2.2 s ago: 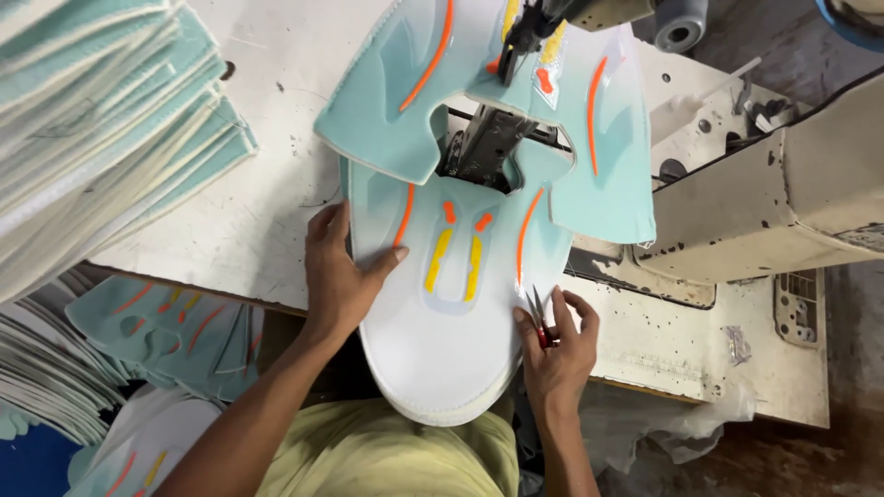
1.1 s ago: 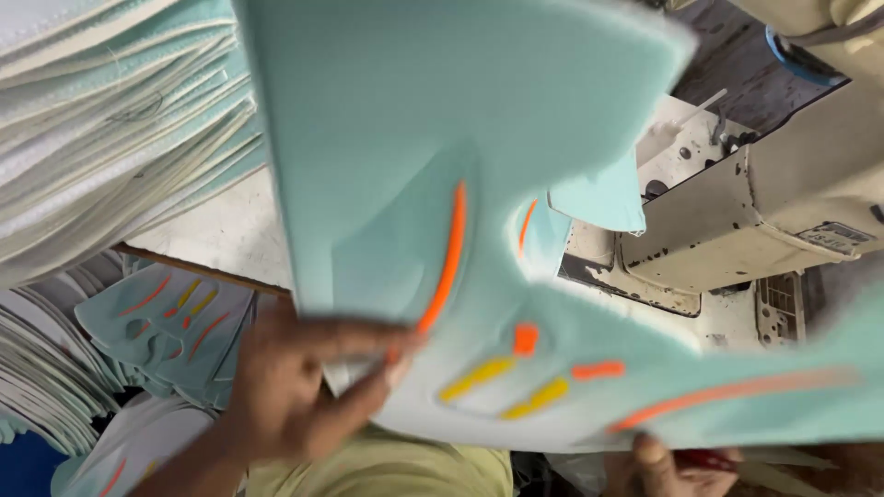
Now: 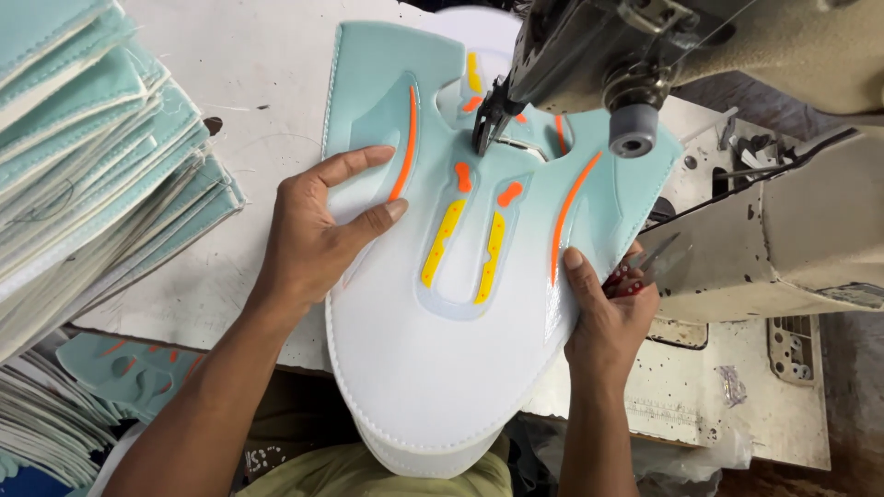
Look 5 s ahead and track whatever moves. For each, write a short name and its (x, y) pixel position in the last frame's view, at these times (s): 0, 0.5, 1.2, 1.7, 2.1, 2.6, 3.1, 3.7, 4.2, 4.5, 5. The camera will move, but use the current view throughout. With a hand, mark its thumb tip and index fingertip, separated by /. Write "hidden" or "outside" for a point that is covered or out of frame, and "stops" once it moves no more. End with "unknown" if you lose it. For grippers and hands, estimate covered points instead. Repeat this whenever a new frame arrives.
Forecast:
red-handled thread snips: (639, 273) (645, 192) hidden hidden hidden (669, 107) (648, 235) (652, 178) (624, 250) (537, 313) (608, 258)
mint and white shoe upper: (486, 83) (486, 83) (474, 70) outside outside outside hidden hidden hidden hidden hidden
mint and white shoe upper: (470, 242) (482, 197) (487, 186) (487, 186) (487, 186) (487, 186) (493, 188) (501, 141) (518, 148) (534, 162) (538, 170)
left hand: (404, 209)/(391, 159) (415, 178)/(401, 129) (332, 95)/(345, 117) outside outside outside (439, 270)/(431, 207) (447, 220)/(439, 158) (429, 159)/(450, 110) (416, 168)/(378, 71) (438, 214)/(434, 146)
right hand: (572, 252)/(592, 231) (583, 188)/(597, 167) (688, 183)/(648, 173) (567, 110)/(573, 103) (545, 89)/(540, 60) (634, 115)/(660, 81) (591, 238)/(591, 208) (588, 183)/(593, 157) (561, 238)/(570, 222) (496, 288)/(509, 260) (659, 250)/(649, 251)

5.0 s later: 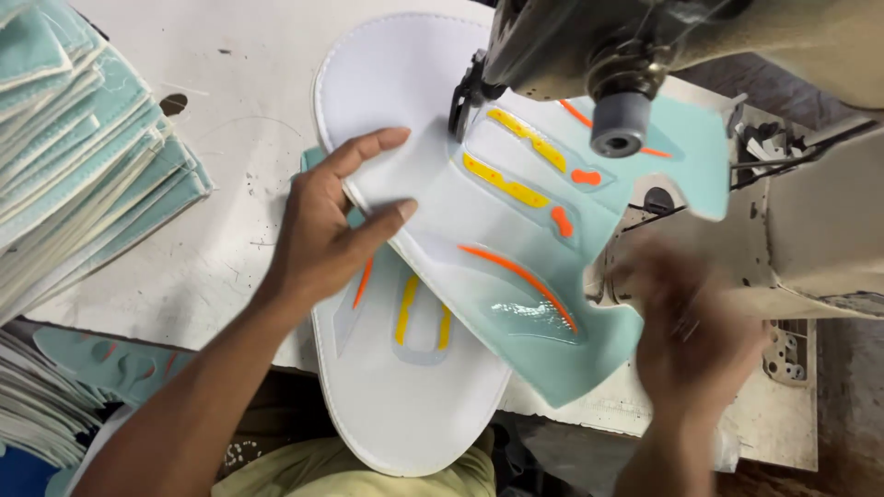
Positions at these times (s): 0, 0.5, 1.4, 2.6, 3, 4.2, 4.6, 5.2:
red-handled thread snips: (598, 261) (674, 206) (633, 260) (546, 373) hidden (618, 309) (626, 271) hidden
mint and white shoe upper: (521, 166) (491, 200) (477, 158) (475, 149) (475, 149) (475, 149) (475, 149) (467, 51)
mint and white shoe upper: (423, 320) (423, 320) (423, 320) (421, 329) (481, 476) (446, 240) (455, 216) (476, 188)
left hand: (411, 212)/(408, 136) (383, 146)/(401, 75) (363, 164)/(355, 95) (356, 333)/(322, 284) (353, 486)/(376, 440) (371, 207)/(365, 165) (377, 180)/(369, 144) (475, 4)/outside
right hand: (651, 258)/(641, 258) (616, 221)/(630, 202) (576, 247)/(602, 207) (493, 368)/(543, 326) (568, 473)/(588, 447) (539, 295)/(572, 255) (546, 258)/(578, 217) (670, 174)/(668, 147)

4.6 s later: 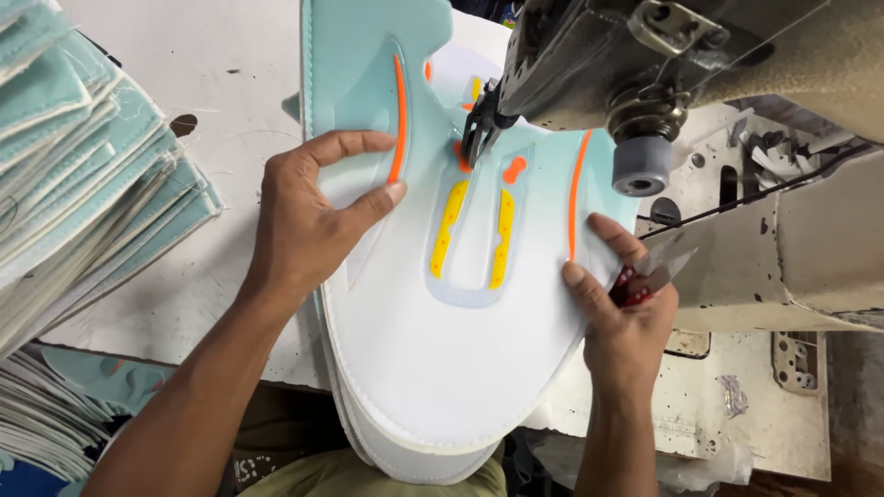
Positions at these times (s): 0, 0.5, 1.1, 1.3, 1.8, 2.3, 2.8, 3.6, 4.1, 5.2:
red-handled thread snips: (646, 280) hidden hidden hidden (678, 283) (651, 242) (658, 201) (661, 216) (549, 335) (702, 225)
mint and white shoe upper: (467, 83) (481, 60) outside outside (487, 7) hidden hidden hidden hidden hidden
mint and white shoe upper: (477, 228) (496, 199) (496, 199) (496, 199) (490, 210) (488, 197) (498, 158) (517, 146) (545, 177) (515, 211)
left hand: (399, 193)/(390, 157) (488, 13)/outside outside outside (360, 260)/(277, 149) (416, 284)/(408, 214) (429, 241)/(419, 173) (435, 176)/(447, 114) (400, 167)/(305, 66) (419, 177)/(452, 119)
right hand: (567, 268)/(596, 226) (694, 186)/(688, 158) (587, 141)/(624, 143) (563, 111)/(576, 114) (627, 272)/(643, 222) (586, 242)/(599, 199) (590, 199)/(605, 157) (591, 209)/(608, 179) (508, 305)/(542, 263) (642, 233)/(657, 219)

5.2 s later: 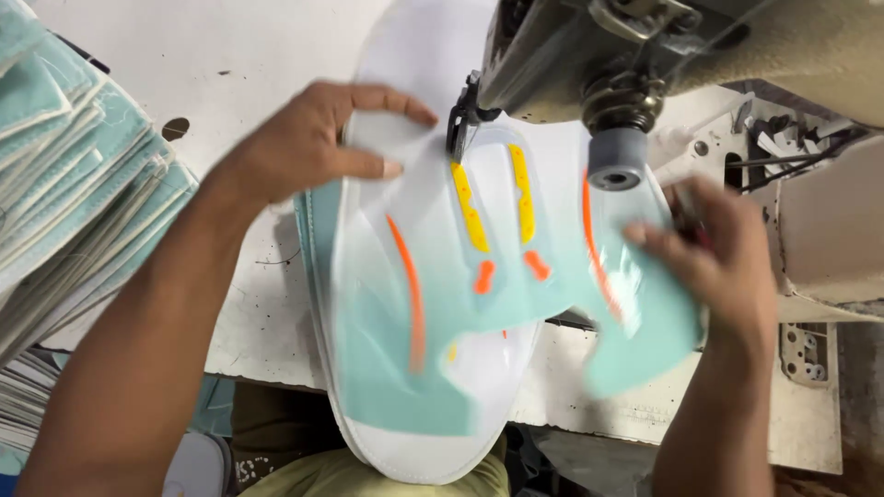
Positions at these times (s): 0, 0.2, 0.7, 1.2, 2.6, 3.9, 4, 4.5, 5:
red-handled thread snips: (687, 221) (667, 311) (637, 300) (657, 220) (574, 352) (627, 301) (632, 283) (637, 235) hidden
mint and white shoe upper: (499, 210) (485, 219) (470, 176) (484, 126) (469, 88) (469, 88) (469, 88) (469, 88) (443, 70)
mint and white shoe upper: (486, 373) (486, 373) (486, 373) (486, 373) (419, 342) (447, 253) (448, 240) (462, 216) (471, 194)
left hand: (396, 177)/(429, 118) (396, 180)/(390, 89) (354, 184)/(346, 116) (345, 127)/(330, 69) (375, 339)/(348, 273) (364, 222)/(361, 188) (367, 209)/(363, 173) (377, 186)/(368, 153) (314, 73)/(332, 92)
right hand: (626, 229)/(642, 216) (599, 296)/(636, 242) (577, 277)/(625, 233) (598, 209)/(629, 177) (535, 349)/(541, 325) (547, 283)/(586, 239) (553, 265)/(591, 222) (563, 227)/(591, 187) (653, 189)/(650, 165)

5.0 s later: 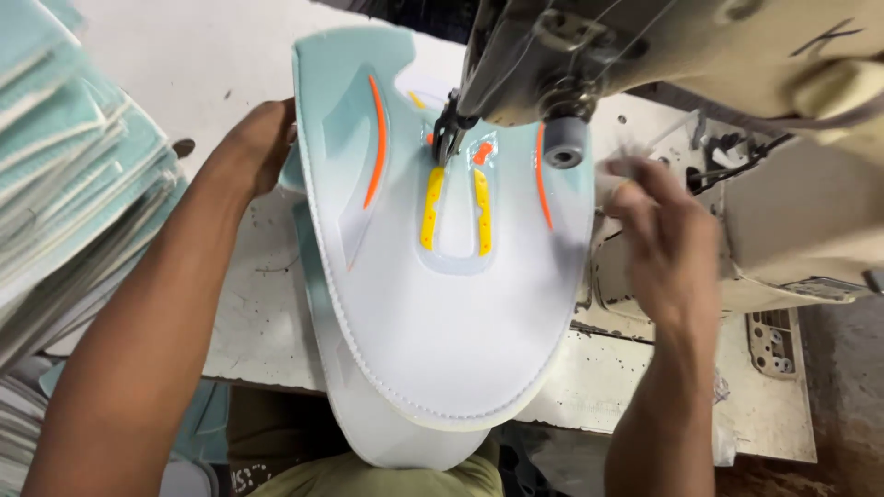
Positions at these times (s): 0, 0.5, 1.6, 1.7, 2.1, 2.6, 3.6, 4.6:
red-handled thread snips: hidden hidden (601, 233) (600, 226) (604, 189) (614, 188) (476, 327) (626, 221)
mint and white shoe upper: (431, 90) outside hidden hidden hidden hidden hidden hidden
mint and white shoe upper: (457, 204) (457, 204) (456, 201) (454, 192) (459, 156) (471, 147) (501, 183) (477, 211)
left hand: (313, 95)/(329, 112) outside (397, 282)/(387, 219) (396, 272)/(386, 209) (403, 228)/(396, 169) (412, 194)/(414, 143) (429, 277)/(394, 209) (388, 187)/(365, 96)
right hand: (620, 183)/(618, 164) (527, 100)/(522, 72) (544, 239)/(553, 201) (543, 231)/(550, 193) (545, 196)/(552, 161) (552, 191)/(565, 186) (446, 317)/(460, 280) (581, 221)/(591, 231)

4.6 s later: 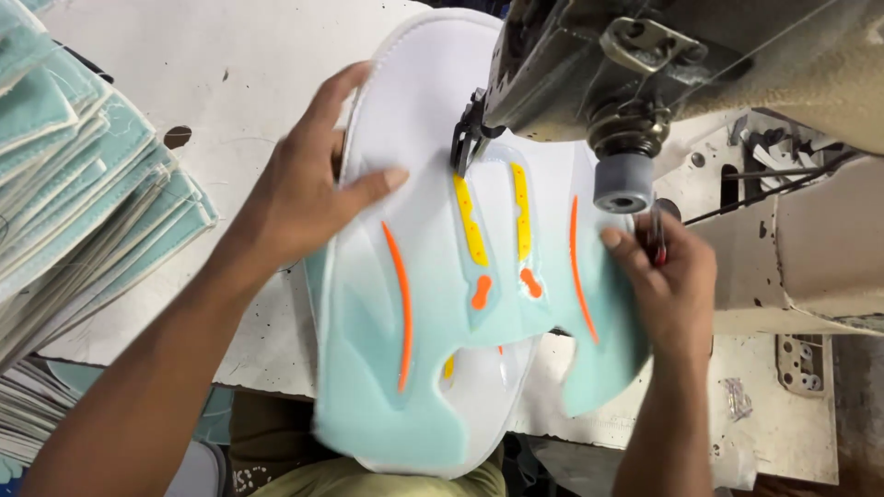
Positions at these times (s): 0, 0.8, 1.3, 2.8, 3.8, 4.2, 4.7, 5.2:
red-handled thread snips: (658, 237) (638, 248) (661, 216) (623, 353) (648, 250) (649, 186) (664, 206) (677, 223)
mint and white shoe upper: (497, 224) (478, 170) (493, 137) (463, 117) (463, 117) (464, 74) outside hidden
mint and white shoe upper: (479, 380) (479, 380) (479, 380) (450, 303) (471, 224) (478, 210) stops
left hand: (401, 193)/(379, 89) (355, 159)/(342, 99) (284, 140)/(290, 133) (380, 262)/(372, 218) (395, 183)/(381, 141) (333, 101)/(335, 91) outside (266, 88)/(207, 42)
right hand: (608, 234)/(616, 245) (584, 237)/(599, 208) (615, 217)/(605, 222) (553, 324)/(590, 276) (581, 241)/(606, 203) (633, 211)/(641, 177) (563, 120)/(555, 91) (646, 205)/(657, 186)

